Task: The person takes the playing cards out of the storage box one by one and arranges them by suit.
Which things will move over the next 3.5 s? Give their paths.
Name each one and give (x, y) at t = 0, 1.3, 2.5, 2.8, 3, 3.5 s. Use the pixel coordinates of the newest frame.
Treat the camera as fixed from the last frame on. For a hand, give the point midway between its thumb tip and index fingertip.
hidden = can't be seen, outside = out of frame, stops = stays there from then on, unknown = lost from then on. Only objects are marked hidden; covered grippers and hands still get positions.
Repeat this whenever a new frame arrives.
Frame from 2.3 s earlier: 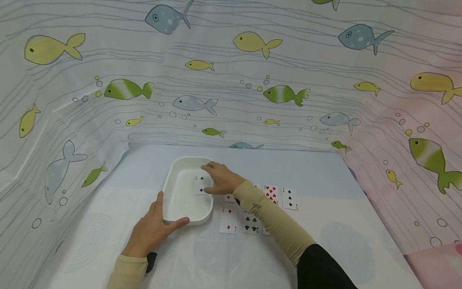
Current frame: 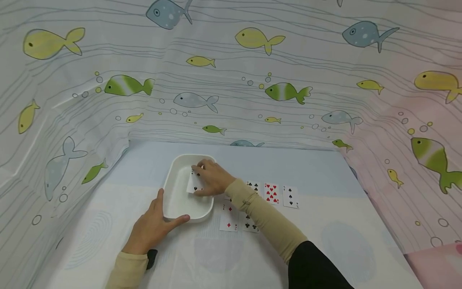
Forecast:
two of spades playing card: (196, 182) (213, 184) (271, 199) (280, 207) (287, 216) (294, 224)
right hand: (188, 180) (205, 182) (263, 198) (275, 206) (280, 214) (287, 224)

